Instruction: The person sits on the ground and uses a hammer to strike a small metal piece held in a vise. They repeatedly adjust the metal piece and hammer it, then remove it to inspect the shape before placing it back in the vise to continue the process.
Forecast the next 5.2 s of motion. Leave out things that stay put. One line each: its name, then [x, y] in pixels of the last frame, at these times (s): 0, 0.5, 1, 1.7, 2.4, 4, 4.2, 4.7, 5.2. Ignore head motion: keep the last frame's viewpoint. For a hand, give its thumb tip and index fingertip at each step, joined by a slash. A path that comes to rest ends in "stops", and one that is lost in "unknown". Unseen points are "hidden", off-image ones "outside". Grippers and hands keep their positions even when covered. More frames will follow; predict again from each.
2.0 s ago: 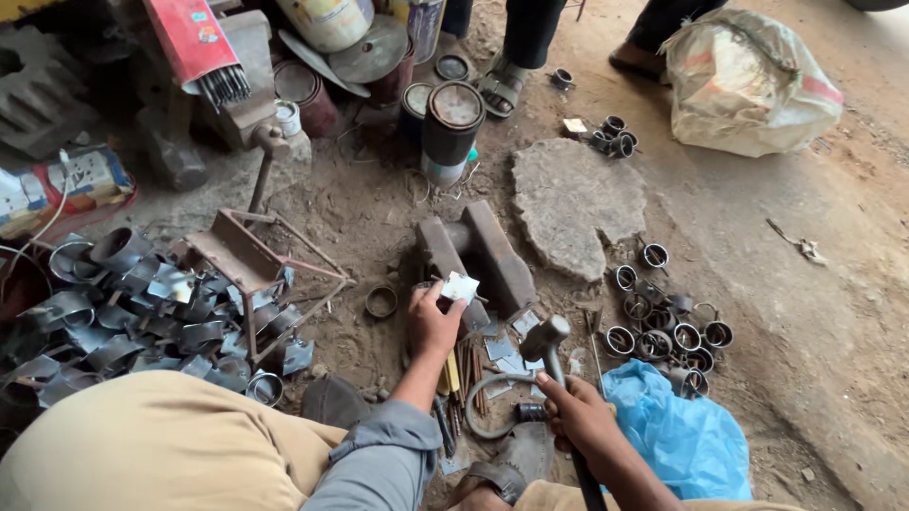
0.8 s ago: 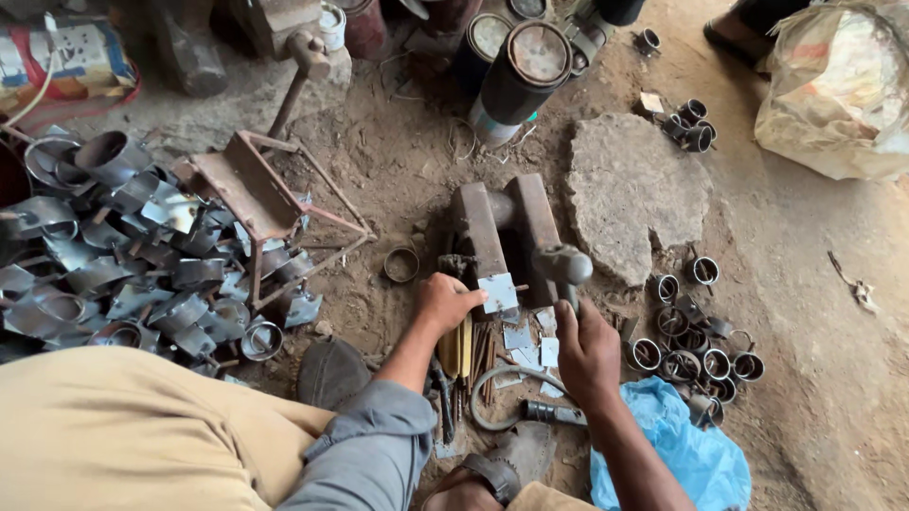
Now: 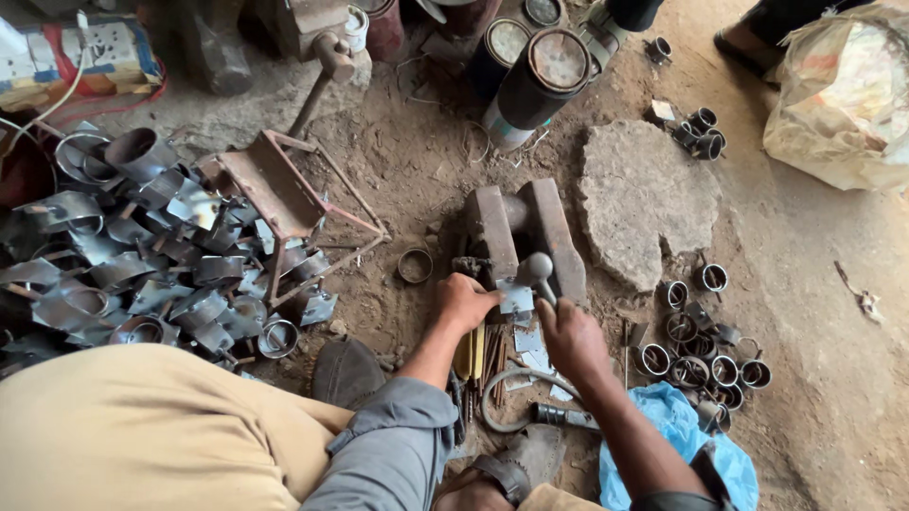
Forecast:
hammer with dark metal handle: [545, 290] [543, 290] [549, 285] [530, 301] [541, 307] [551, 314] [551, 316] [551, 303] [551, 293]
left hand: [523, 285]/[500, 290] [522, 284]/[498, 287] [507, 277]/[504, 276] [506, 276]/[504, 272] [507, 276]/[503, 279] [504, 284]/[499, 285] [505, 284]/[500, 284] [509, 275]/[503, 268] [511, 282]/[506, 275]
right hand: [543, 297]/[554, 319] [538, 294]/[551, 315] [537, 296]/[550, 315] [527, 307]/[544, 329] [531, 319]/[548, 336] [543, 319]/[557, 340] [547, 319]/[558, 334] unknown

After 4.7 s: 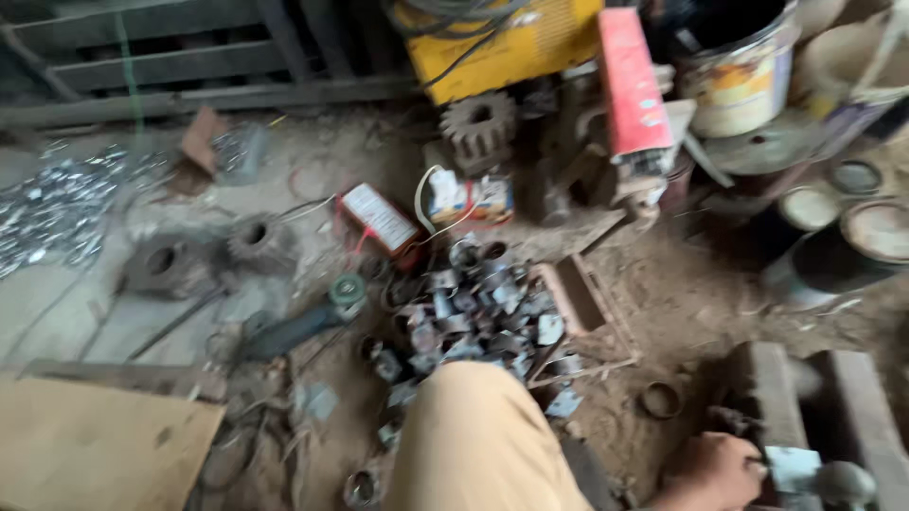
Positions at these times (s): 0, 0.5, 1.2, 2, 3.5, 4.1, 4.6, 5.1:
left hand: [814, 451]/[802, 442] [813, 462]/[804, 452] [802, 464]/[788, 457] [806, 463]/[789, 455] [795, 466]/[785, 459] [794, 467]/[781, 459] [800, 459]/[786, 455] [789, 465]/[777, 464]

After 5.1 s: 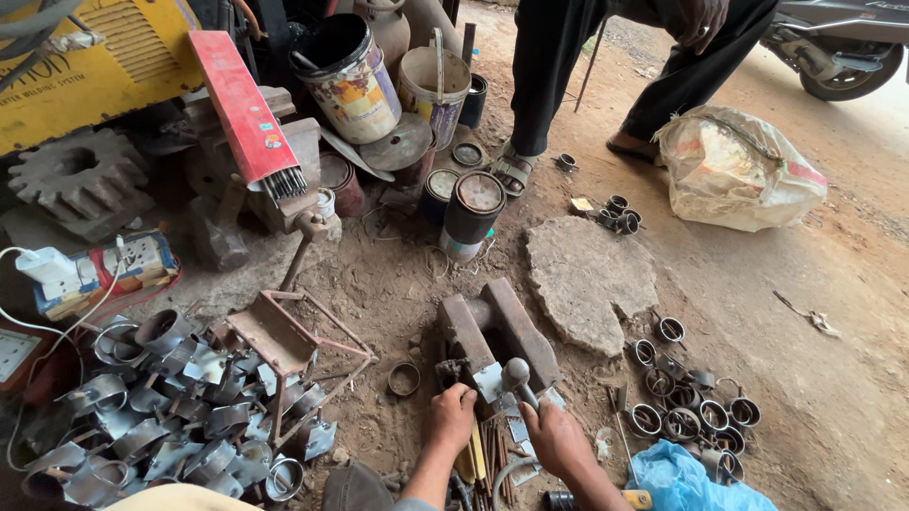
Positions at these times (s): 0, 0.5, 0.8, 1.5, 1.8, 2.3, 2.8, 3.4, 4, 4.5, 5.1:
hammer with dark metal handle: [527, 393] [526, 392] [526, 392] [532, 384] [536, 383] [529, 370] [519, 370] [522, 385] outside outside outside
metal ring with square plate and pin: [490, 382] [490, 382] [490, 382] [496, 386] stops
left hand: [482, 378]/[478, 381] [482, 379]/[478, 380] [483, 376]/[480, 378] [489, 372]/[485, 374] [487, 376]/[483, 376] [494, 383]/[490, 386] [494, 380]/[491, 383] [493, 381]/[483, 385] [336, 322]/[307, 295] [409, 456]/[397, 451] outside
right hand: [519, 399]/[535, 423] [517, 400]/[536, 424] [518, 400]/[537, 423] [529, 385]/[545, 397] [535, 387]/[547, 409] [527, 379]/[539, 396] [523, 389]/[539, 415] [518, 393]/[540, 420] outside/[563, 507] outside outside

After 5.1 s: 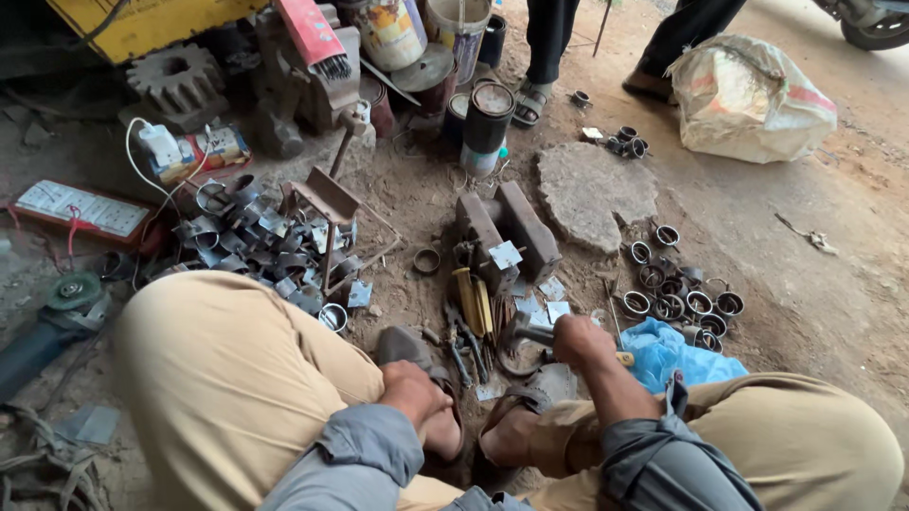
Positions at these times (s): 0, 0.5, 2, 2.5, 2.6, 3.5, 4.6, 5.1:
hammer with dark metal handle: [543, 335] [551, 318] [550, 244] stops
metal ring with square plate and pin: [504, 257] [504, 257] [535, 247] [532, 263] [533, 264] [519, 254] [525, 268] [527, 273]
left hand: [453, 407]/[430, 391] [482, 410]/[471, 391] [518, 227]/[518, 223] [505, 235]/[507, 237] [507, 237]/[509, 239] [490, 245]/[494, 246] [497, 243]/[499, 261] [496, 240]/[495, 265]
right hand: [558, 346]/[555, 337] [544, 337]/[558, 321] [530, 260]/[536, 229] [563, 277]/[559, 277] [566, 273]/[561, 274] [543, 274]/[545, 235] [556, 277]/[555, 278] [560, 273]/[556, 282]

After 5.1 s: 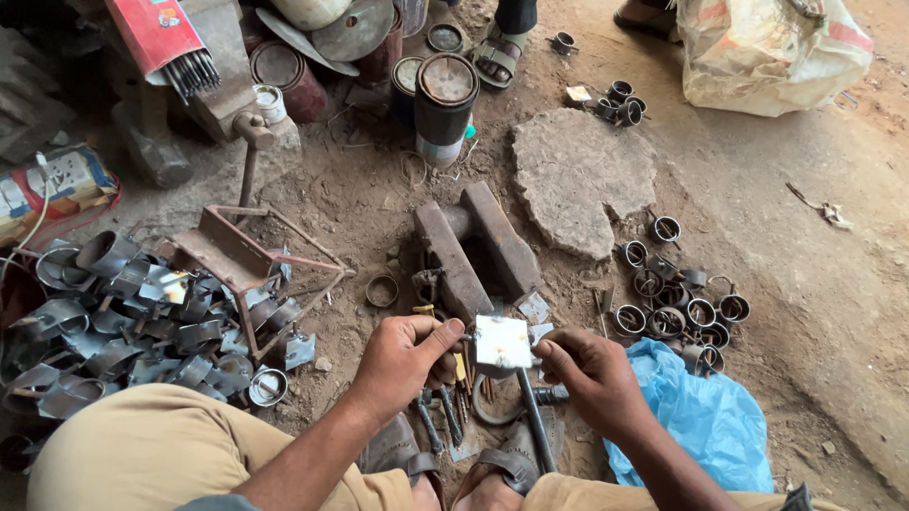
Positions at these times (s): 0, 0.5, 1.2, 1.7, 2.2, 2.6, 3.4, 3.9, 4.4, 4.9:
metal ring with square plate and pin: [501, 345] [497, 341] [495, 343] [485, 335] [479, 325] [466, 308] [488, 330] [475, 319] [487, 321] [497, 322]
left hand: [457, 323]/[457, 354] [458, 334]/[463, 340] [457, 334]/[462, 338] [449, 319]/[458, 327] [434, 309]/[447, 325] [421, 303]/[434, 314] [444, 316]/[458, 327] [432, 307]/[446, 319] [441, 311]/[455, 315] [455, 324]/[465, 313]
right hand: [543, 349]/[539, 354] [534, 357]/[534, 352] [529, 358]/[529, 350] [601, 344]/[669, 248] [630, 288]/[566, 295] [652, 272]/[605, 253] [520, 340]/[507, 336] [628, 276]/[613, 259] [536, 323]/[521, 338] [541, 326]/[526, 329]

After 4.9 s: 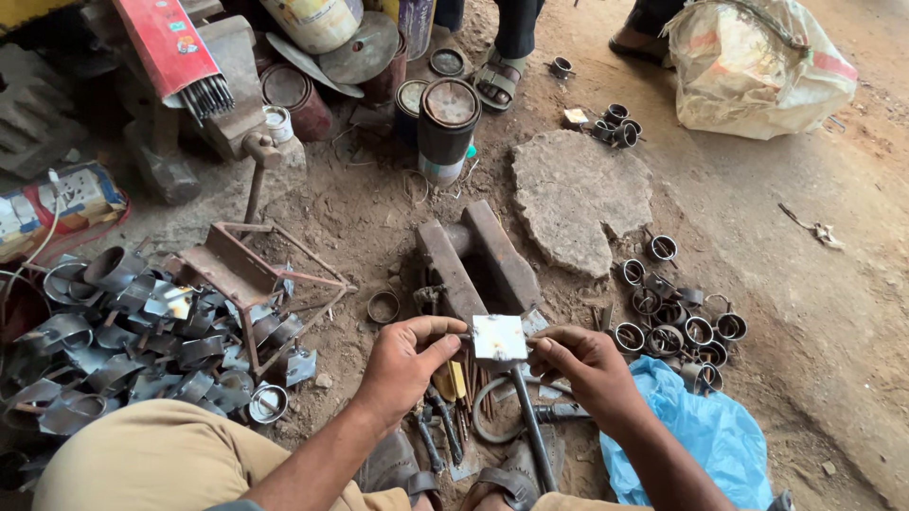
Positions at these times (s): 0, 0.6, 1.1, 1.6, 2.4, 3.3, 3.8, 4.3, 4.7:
left hand: [457, 340]/[467, 330] [459, 345]/[463, 339] [459, 341]/[463, 343] [458, 349]/[462, 337] [459, 338]/[462, 339] [474, 369]/[471, 324] [474, 356]/[483, 319] [471, 355]/[484, 321] [481, 358]/[485, 338]
right hand: [542, 343]/[526, 346] [539, 347]/[531, 359] [542, 342]/[534, 365] [533, 349]/[522, 351] [540, 340]/[527, 357] [534, 347]/[521, 346] [551, 352]/[535, 339] [525, 390]/[535, 316] [519, 371]/[514, 329]

